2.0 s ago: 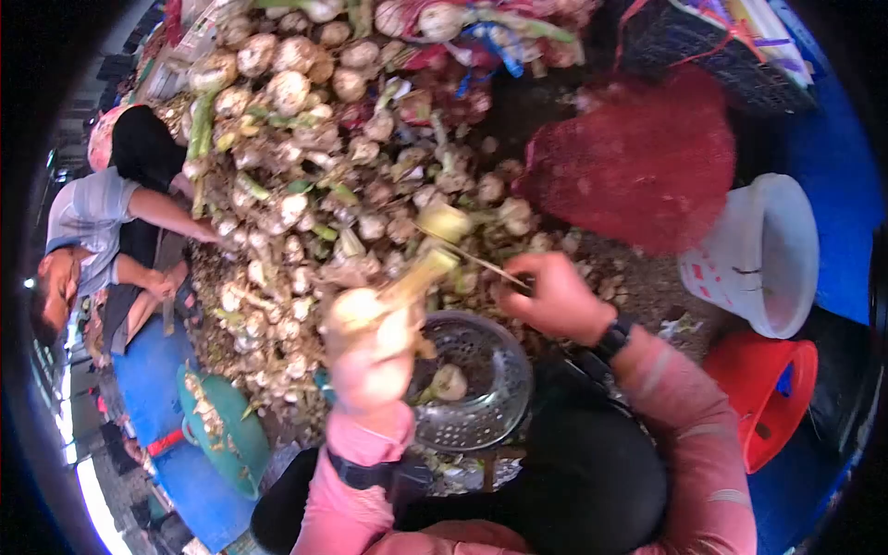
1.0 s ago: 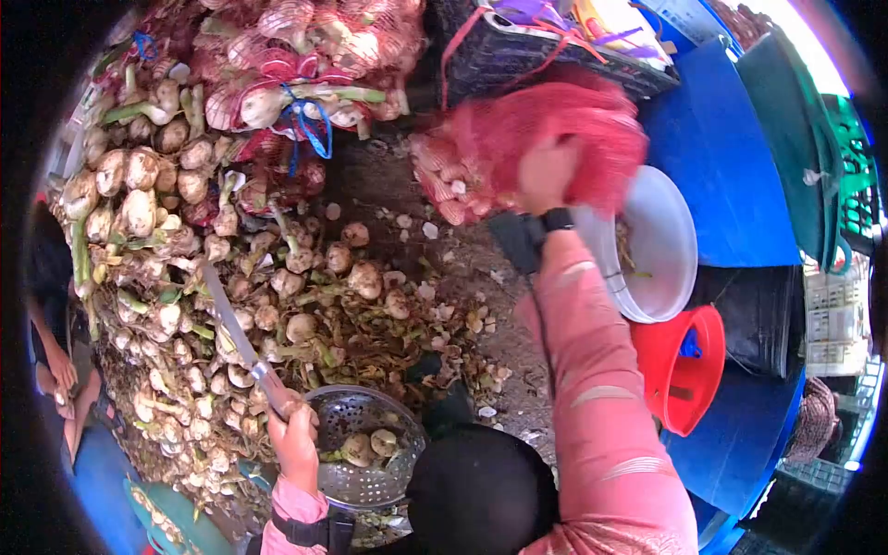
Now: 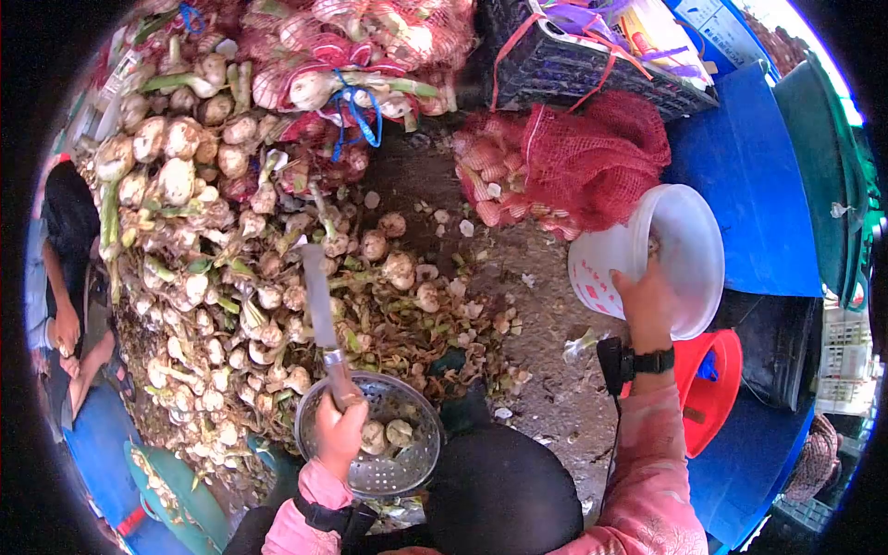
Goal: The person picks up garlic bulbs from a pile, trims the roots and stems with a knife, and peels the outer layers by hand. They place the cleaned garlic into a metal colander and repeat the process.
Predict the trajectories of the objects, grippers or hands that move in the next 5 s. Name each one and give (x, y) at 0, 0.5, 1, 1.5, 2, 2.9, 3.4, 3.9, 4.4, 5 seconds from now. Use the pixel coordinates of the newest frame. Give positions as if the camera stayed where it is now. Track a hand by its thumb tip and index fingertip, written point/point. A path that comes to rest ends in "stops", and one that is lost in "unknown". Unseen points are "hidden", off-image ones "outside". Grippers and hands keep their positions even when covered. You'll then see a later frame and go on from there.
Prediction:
broad-bladed knife: (325, 319) (369, 304) (448, 236) (426, 208) (320, 420) (298, 465) (314, 367) (342, 269) (391, 307) (371, 236)
white plastic bucket: (652, 264) (617, 309) stops
garlic bulb: (398, 269) (398, 269) (398, 269) (365, 259) (304, 347) (270, 403) (280, 408) (236, 384) (289, 414) (341, 398)
left hand: (356, 403)/(352, 393) (403, 394)/(393, 383) (403, 298)/(385, 268) (381, 284)/(355, 245) (316, 347)/(281, 314) (306, 419)/(240, 368) (313, 423)/(248, 372) (256, 418)/(213, 351) (296, 433)/(275, 379) (326, 332)/(325, 337)
right hand: (626, 263)/(649, 256) (531, 342)/(553, 319) (442, 287)/(458, 283) (431, 265)/(441, 253) (376, 399)/(370, 367) (343, 431)/(334, 408) (349, 378)/(355, 360) (360, 324)/(367, 308) (395, 325)/(404, 314) (377, 288)/(393, 285)

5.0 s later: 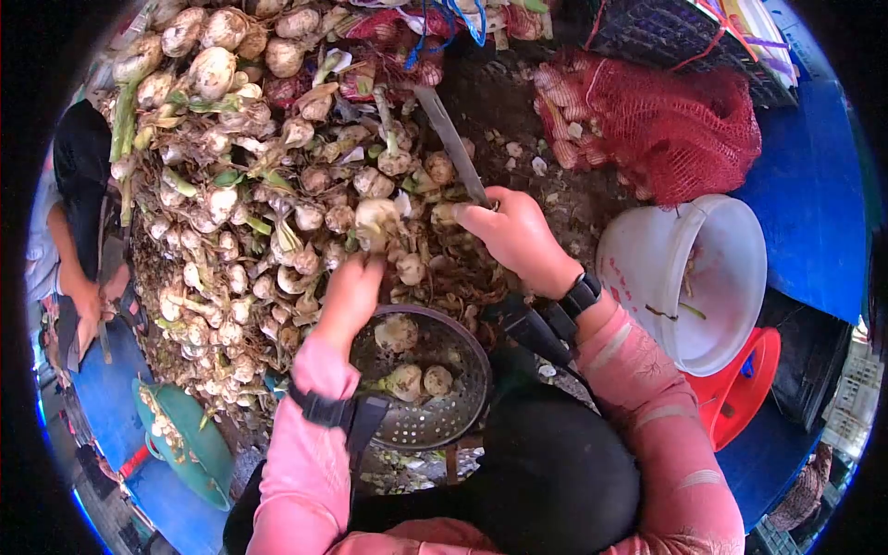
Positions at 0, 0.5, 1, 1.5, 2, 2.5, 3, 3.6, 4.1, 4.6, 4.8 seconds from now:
broad-bladed knife: (455, 150) (428, 189) (406, 229) (423, 187) (458, 179) (411, 265) (467, 214) (451, 254) (446, 207) (412, 251) (364, 377)
garlic bulb: (377, 222) (361, 315) (356, 360) (275, 333) (430, 366) stops
garlic bulb: hidden hidden hidden hidden (377, 264) (346, 281) (357, 323) (366, 346) (357, 351) stops
garlic bulb: hidden hidden hidden hidden hidden hidden hidden hidden (317, 266) (331, 304) (360, 314)
left hand: (378, 260)/(374, 267) (399, 356)/(343, 276) (395, 381)/(335, 310) (287, 386)/(249, 278) (397, 287)/(379, 253) (382, 289)/(352, 242) (417, 369)/(353, 301) (364, 361)/(346, 315) (314, 268)/(312, 248) (355, 316)/(333, 268) (392, 329)/(351, 289)
right hand: (459, 210)/(471, 211) (442, 262)/(472, 246) (455, 280)/(465, 269) (431, 294)/(436, 282) (475, 243)/(485, 230) (466, 280)/(483, 267) (489, 264)/(499, 253) (469, 284)/(473, 280) (463, 258)/(475, 247) (459, 267)/(475, 251) (428, 344)/(440, 327)

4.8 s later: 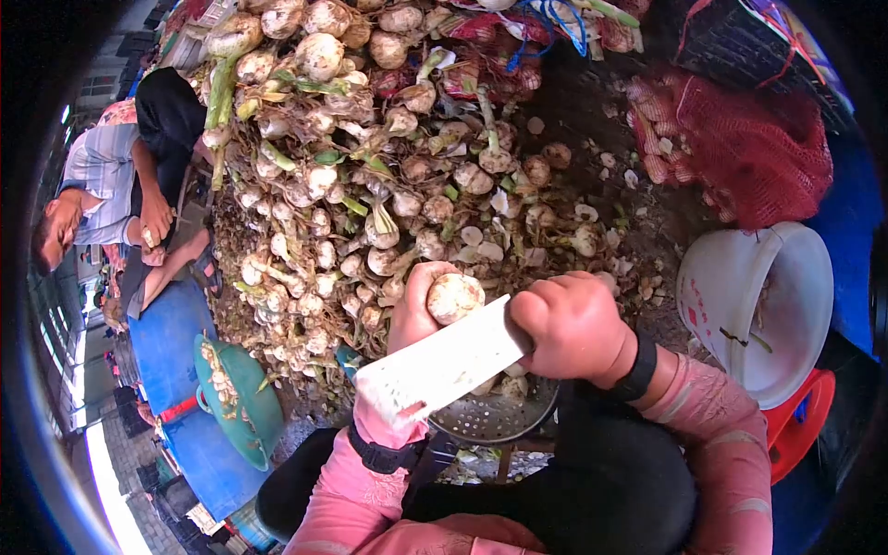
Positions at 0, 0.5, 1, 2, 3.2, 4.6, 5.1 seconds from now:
broad-bladed knife: (451, 357) (551, 209) (556, 203) (547, 200) (591, 165) (498, 242) (453, 359)
garlic bulb: (455, 297) (433, 295) (416, 284) (506, 328) stops
garlic bulb: (382, 229) (382, 229) (382, 229) (364, 198) (487, 286) (454, 288) (462, 293)
left hand: (486, 314)/(451, 272) (469, 309)/(430, 270) (437, 273)/(411, 250) (354, 220)/(358, 223) (456, 293)/(505, 306) (487, 317)/(456, 259) (489, 310)/(454, 263)
right hand: (517, 333)/(532, 317) (551, 262)/(561, 251) (551, 268)/(555, 270) (556, 252)/(564, 252) (578, 236)/(583, 232) (539, 295)/(563, 279) (515, 347)/(528, 315)

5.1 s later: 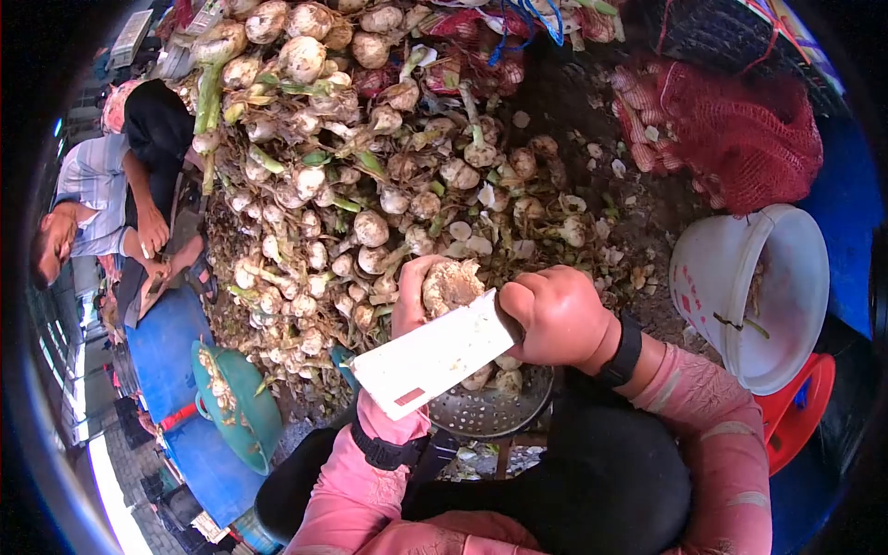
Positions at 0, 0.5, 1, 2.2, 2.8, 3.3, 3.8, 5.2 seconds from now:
broad-bladed knife: (441, 351) (634, 180) (570, 182) (546, 222) (520, 259) (535, 167) (538, 206) (548, 170)
garlic bulb: (451, 287) (436, 208) (769, 266) hidden hidden hidden hidden hidden
garlic bulb: hidden hidden (463, 176) (431, 298) (344, 295) (475, 399) stops
garlic bulb: hidden hidden hidden hidden hidden (391, 201) (480, 259) (378, 277)
left hand: (475, 301)/(438, 256) (488, 208)/(483, 198) (471, 192)/(444, 172) (460, 326)/(415, 256) (374, 308)/(353, 207) (394, 201)/(377, 202) (455, 244)/(471, 232) (425, 288)/(354, 228)
right hand: (503, 338)/(514, 305) (598, 228)/(597, 225) (566, 227)/(571, 225) (571, 258)/(579, 251) (531, 281)/(538, 280) (542, 219)/(550, 216) (499, 273)/(494, 232) (548, 227)/(560, 223)

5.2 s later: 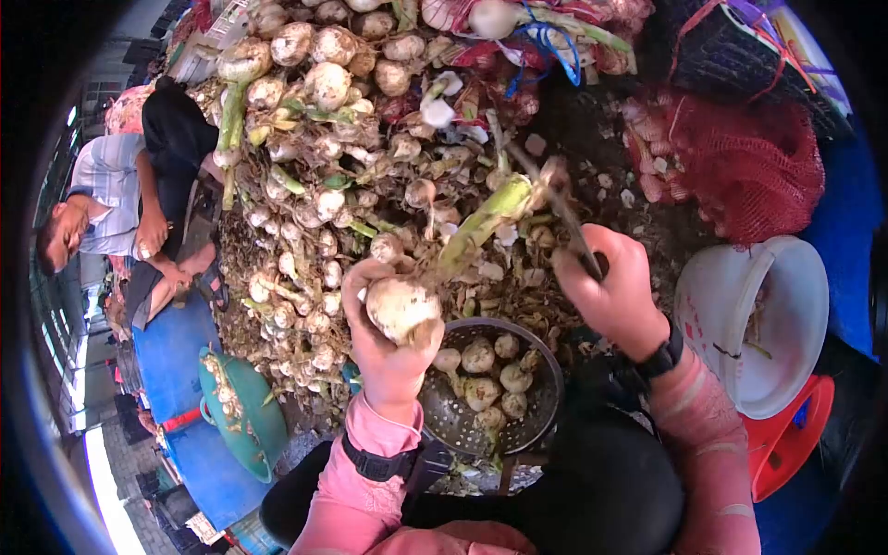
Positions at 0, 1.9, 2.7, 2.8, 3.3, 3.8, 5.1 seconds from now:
broad-bladed knife: (562, 211) (561, 237) (549, 238) (550, 200) (522, 225) (449, 351) (546, 211)
garlic bulb: hidden hidden hidden hidden (426, 257) (433, 307) (454, 344)
left hand: (446, 319)/(381, 260) (443, 405)/(448, 317) (445, 365)/(444, 325) (413, 289)/(400, 272) (439, 272)/(420, 247) (465, 319)/(425, 275) (461, 275)/(460, 248)
right hand: (560, 265)/(571, 261) (576, 274)/(587, 269) (555, 287)/(564, 282) (562, 251)/(570, 246) (540, 270)/(553, 263) (510, 332)/(517, 312) (550, 264)/(553, 264)

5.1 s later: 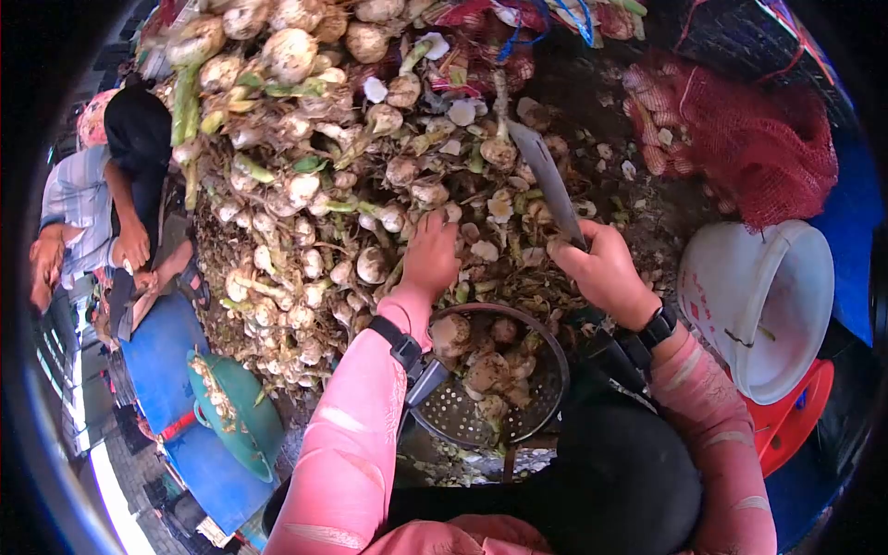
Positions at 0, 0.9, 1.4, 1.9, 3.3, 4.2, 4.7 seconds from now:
broad-bladed knife: (551, 187) (539, 231) (517, 224) (505, 248) (521, 253) (564, 225) (468, 346)
garlic bulb: (444, 216) (463, 339) (409, 304) (405, 254) (438, 265) (456, 327) hidden
garlic bulb: hidden hidden hidden hidden hidden (436, 222) (479, 270)
left hand: (452, 258)/(450, 228) (513, 363)/(467, 302) (436, 339)/(382, 263) (409, 262)/(407, 224) (463, 254)/(450, 235) (443, 236)/(446, 208) (512, 288)/(452, 225)
right hand: (557, 248)/(558, 246) (564, 277)/(578, 269) (539, 305)/(543, 297) (522, 282)/(527, 277) (546, 288)/(550, 283) (573, 258)/(580, 250) (534, 323)/(552, 301)

